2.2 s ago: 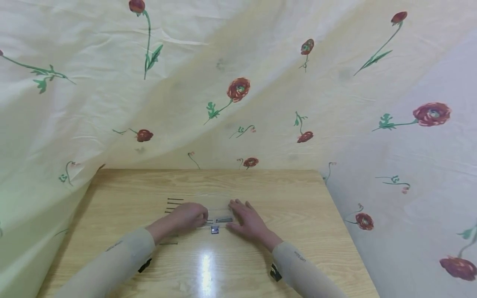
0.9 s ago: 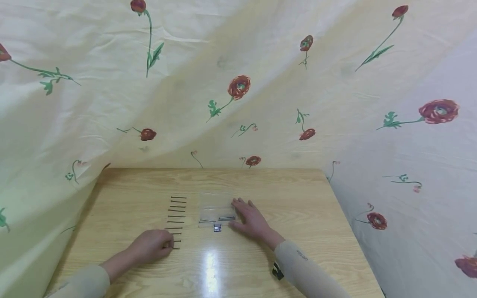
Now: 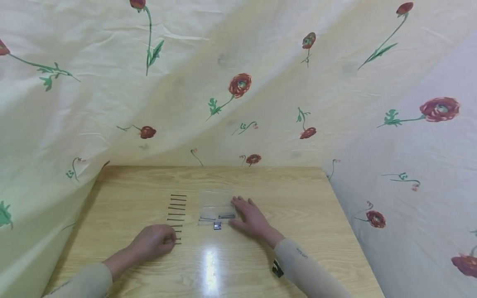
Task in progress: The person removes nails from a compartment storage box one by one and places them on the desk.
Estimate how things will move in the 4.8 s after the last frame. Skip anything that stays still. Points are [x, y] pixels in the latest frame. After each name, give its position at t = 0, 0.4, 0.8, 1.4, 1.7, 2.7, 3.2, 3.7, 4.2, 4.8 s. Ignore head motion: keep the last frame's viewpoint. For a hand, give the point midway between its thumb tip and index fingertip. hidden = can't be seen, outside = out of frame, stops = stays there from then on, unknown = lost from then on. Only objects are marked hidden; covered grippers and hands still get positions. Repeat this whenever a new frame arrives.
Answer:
dark metal nail: hidden hidden hidden hidden hidden hidden [209, 220] [199, 217] [177, 240] [177, 250]
left hand: [181, 242] [199, 220] [212, 217] [217, 220] [219, 220] [218, 221] [219, 221] [205, 219] [184, 243] [181, 251]

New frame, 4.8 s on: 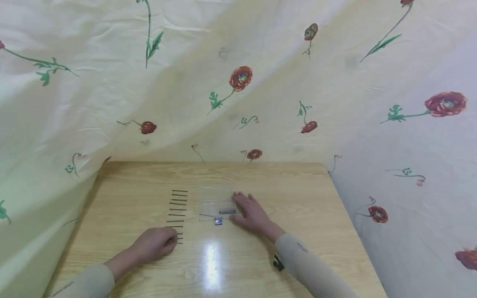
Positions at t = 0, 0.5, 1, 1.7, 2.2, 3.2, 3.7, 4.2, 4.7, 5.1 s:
dark metal nail: [207, 215] [207, 215] [207, 215] [207, 214] [208, 213] [209, 211] [193, 217] [176, 246] stops
left hand: [181, 244] [187, 238] [211, 211] [218, 215] [216, 215] [215, 212] [199, 219] [181, 248] stops

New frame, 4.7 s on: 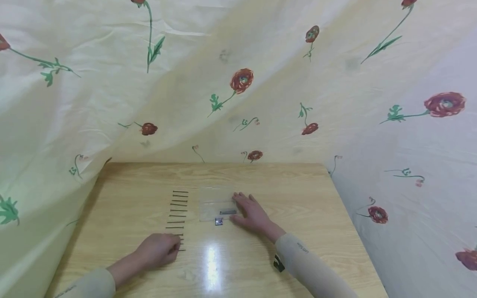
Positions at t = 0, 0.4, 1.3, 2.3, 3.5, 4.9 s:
left hand: [183, 251] [182, 251] [219, 208] [232, 213] [233, 216] [209, 212]

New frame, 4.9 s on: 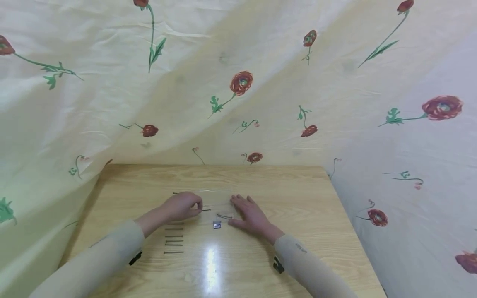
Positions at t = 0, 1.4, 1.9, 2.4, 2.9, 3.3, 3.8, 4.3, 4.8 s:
dark metal nail: [203, 210] [176, 256] stops
left hand: [208, 212] [178, 258] [177, 257] [186, 246] [219, 216] [230, 214] [234, 218] stops

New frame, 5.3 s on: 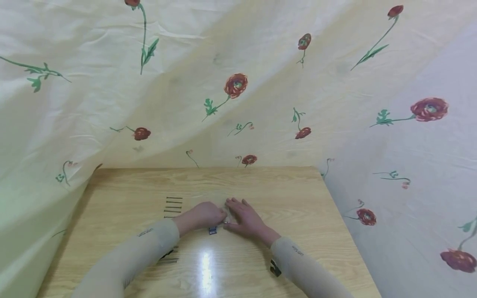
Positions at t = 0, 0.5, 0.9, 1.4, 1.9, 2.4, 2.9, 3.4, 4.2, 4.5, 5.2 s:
dark metal nail: hidden [222, 220] [216, 215] [189, 230] [176, 256] [166, 267] stops
left hand: [228, 219] [227, 221] [220, 218] [193, 230] [179, 257] [170, 268] [169, 267] [183, 253] [225, 215] [226, 217] [227, 219]

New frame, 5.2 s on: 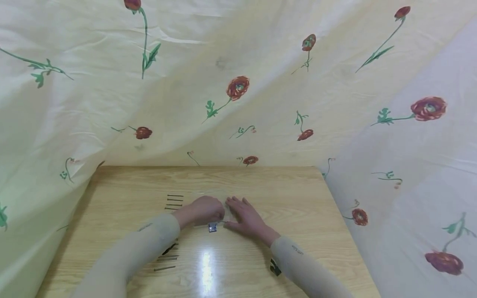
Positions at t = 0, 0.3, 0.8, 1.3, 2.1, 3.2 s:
dark metal nail: [222, 222] [222, 222] [221, 222] [221, 221] [199, 212] [167, 278]
left hand: [228, 221] [227, 222] [227, 221] [226, 222] [205, 215] [170, 277]

